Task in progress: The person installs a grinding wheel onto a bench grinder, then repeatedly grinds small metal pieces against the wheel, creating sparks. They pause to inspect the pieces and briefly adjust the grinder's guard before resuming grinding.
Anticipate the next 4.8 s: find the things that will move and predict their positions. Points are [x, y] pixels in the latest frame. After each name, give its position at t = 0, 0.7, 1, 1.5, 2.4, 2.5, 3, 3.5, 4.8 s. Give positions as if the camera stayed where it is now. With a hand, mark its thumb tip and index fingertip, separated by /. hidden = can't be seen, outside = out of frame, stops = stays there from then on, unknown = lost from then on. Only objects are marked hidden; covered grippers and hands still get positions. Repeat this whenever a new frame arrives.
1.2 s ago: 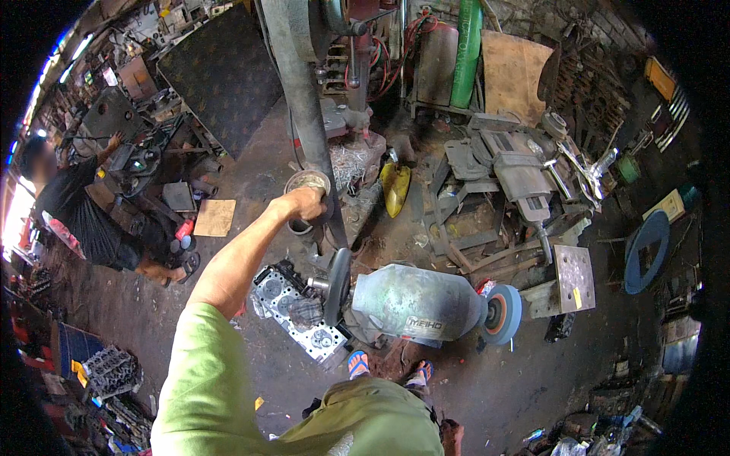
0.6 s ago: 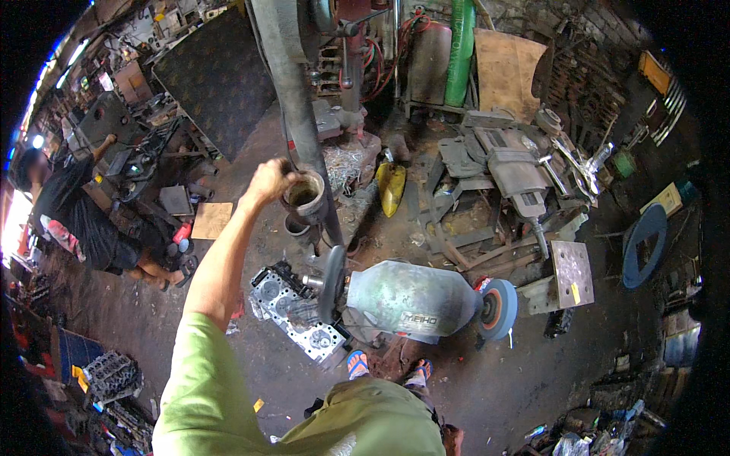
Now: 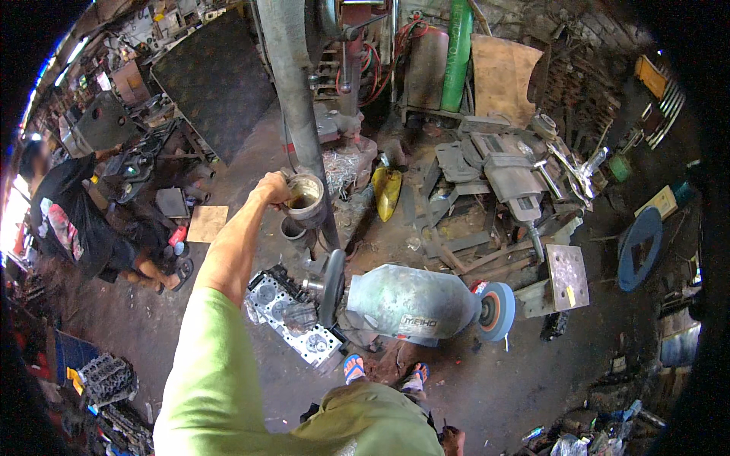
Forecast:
small metal piece: hidden [297, 168] [297, 169] [287, 177] hidden hidden hidden hidden [378, 404]
left hand: [287, 195]/[282, 195] [299, 185]/[295, 173] [300, 184]/[296, 176] [290, 180]/[281, 176] [328, 200]/[320, 188] [303, 188]/[296, 173] [312, 201]/[316, 196] [307, 197]/[310, 191] [381, 412]/[372, 411]
right hand: [445, 427]/[443, 427] [447, 423]/[446, 421] [447, 426]/[445, 426] [473, 402]/[472, 404] [436, 288]/[441, 263] [479, 305]/[483, 285] [496, 394]/[495, 399] [466, 417]/[464, 417] [467, 362]/[463, 359]

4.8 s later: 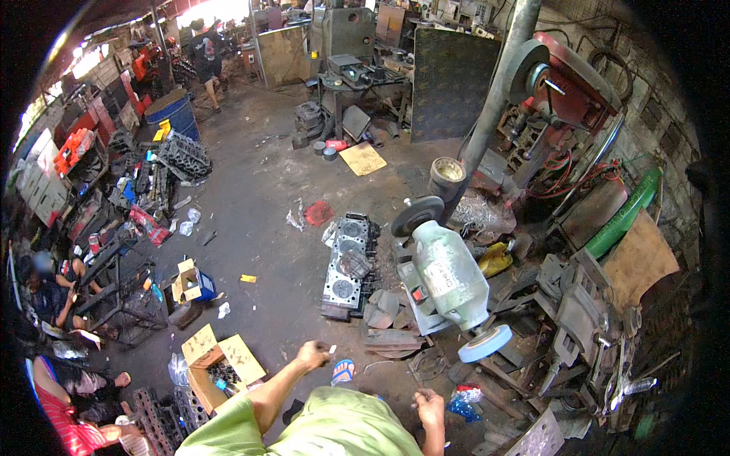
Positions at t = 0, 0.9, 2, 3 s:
small metal piece: [332, 349] [321, 269] hidden hidden
left hand: [326, 355]/[322, 349] [322, 272]/[322, 268] [445, 174]/[449, 173] [423, 172]/[425, 167]
right hand: [417, 395]/[418, 391] [423, 426]/[422, 425] [369, 423]/[368, 424] [385, 416]/[380, 414]

